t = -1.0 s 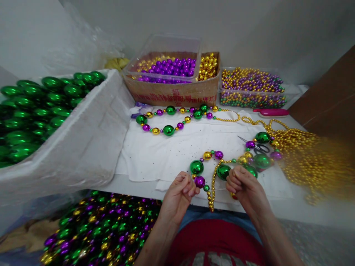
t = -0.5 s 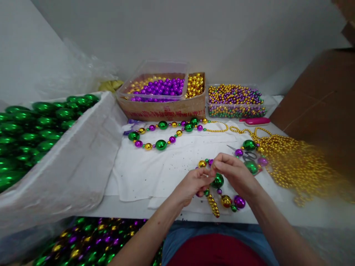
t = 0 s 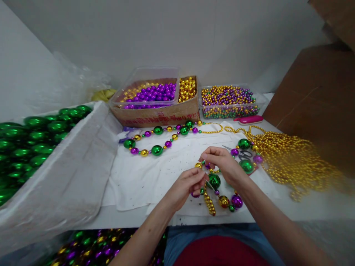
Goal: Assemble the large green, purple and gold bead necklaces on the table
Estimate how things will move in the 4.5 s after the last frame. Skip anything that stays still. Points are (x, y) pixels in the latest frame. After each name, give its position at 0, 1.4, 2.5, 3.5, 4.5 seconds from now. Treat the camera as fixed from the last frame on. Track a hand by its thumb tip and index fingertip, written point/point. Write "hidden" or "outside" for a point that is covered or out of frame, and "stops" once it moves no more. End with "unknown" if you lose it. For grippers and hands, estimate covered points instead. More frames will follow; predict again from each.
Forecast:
large green, purple and gold bead necklace: (225, 177) (222, 174) (217, 177) (218, 177) (220, 187)
left hand: (206, 174)/(207, 181) (202, 180)/(206, 178) (180, 179)/(181, 182) (186, 196)/(184, 202) (212, 165)/(213, 169)
right hand: (201, 157)/(201, 160) (203, 183)/(206, 185) (223, 173)/(223, 173) (217, 183)/(223, 189) (215, 161)/(211, 158)

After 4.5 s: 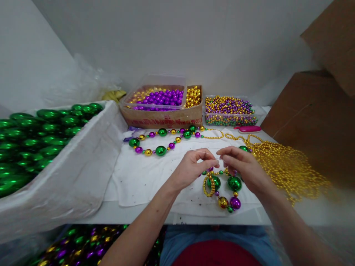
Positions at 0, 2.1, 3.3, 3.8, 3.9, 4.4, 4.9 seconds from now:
large green, purple and gold bead necklace: (225, 181) (173, 137) (197, 171) (189, 166) (187, 164) (192, 163) (191, 159)
left hand: (218, 162)/(219, 166) (124, 145)/(128, 139) (239, 162)/(244, 165) (204, 144)/(207, 139) (219, 156)/(222, 153) (245, 181)/(243, 184) (234, 167)/(234, 171)
right hand: (221, 159)/(217, 157) (268, 83)/(258, 91) (263, 205)/(257, 213) (249, 180)/(245, 183) (248, 180)/(245, 183) (244, 174)/(240, 176) (243, 158)/(237, 155)

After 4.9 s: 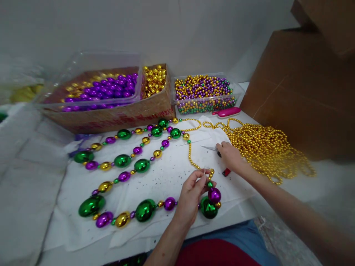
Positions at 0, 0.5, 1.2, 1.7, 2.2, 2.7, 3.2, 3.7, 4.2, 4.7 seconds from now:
large green, purple and gold bead necklace: (147, 181) (148, 186) (151, 192) (152, 188) (154, 189) (153, 191) (153, 188) (150, 190) stops
black-handled scissors: (216, 150) (267, 199) (248, 186) (243, 185) (269, 232) (262, 229) (262, 229) (257, 185) (233, 153) (235, 155)
left hand: (208, 176)/(209, 179) (222, 179)/(221, 185) (222, 186)/(221, 192) (217, 184)/(216, 190) (236, 200)/(229, 204) (240, 208)/(232, 211) (239, 207)/(232, 210) (236, 205)/(230, 209) (235, 208)/(228, 211) (233, 199)/(229, 203)
right hand: (223, 152)/(216, 149) (274, 216)/(259, 201) (254, 195)/(249, 185) (251, 192)/(246, 182) (291, 263)/(268, 242) (269, 248)/(254, 236) (269, 248)/(251, 232) (258, 195)/(249, 181) (238, 158)/(237, 157) (231, 194)/(223, 190)

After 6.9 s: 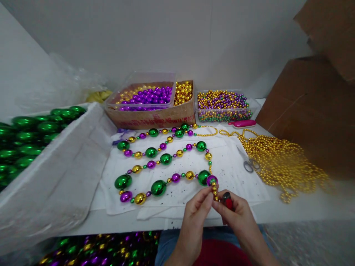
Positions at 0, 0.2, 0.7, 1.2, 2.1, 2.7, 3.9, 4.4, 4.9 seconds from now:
large green, purple and gold bead necklace: (165, 175) (167, 175) (179, 173) (181, 172) (181, 173) (180, 173) (178, 173) (177, 166) (178, 171)
red lighter: (227, 205) (224, 210) (254, 210) (256, 214) (251, 213) (251, 212) (247, 182) (242, 181) (236, 180)
left hand: (212, 196)/(216, 188) (218, 196)/(221, 195) (243, 203)/(243, 205) (245, 206)/(247, 209) (241, 208)/(244, 209) (241, 209)/(244, 211) (236, 200)/(237, 203) (229, 180)/(229, 186) (216, 169)/(216, 179)
right hand: (211, 201)/(214, 207) (211, 210)/(213, 213) (262, 198)/(244, 211) (257, 202)/(250, 214) (251, 203)/(252, 216) (250, 205)/(251, 214) (249, 180)/(246, 182) (232, 184)/(226, 169) (233, 143)/(231, 141)

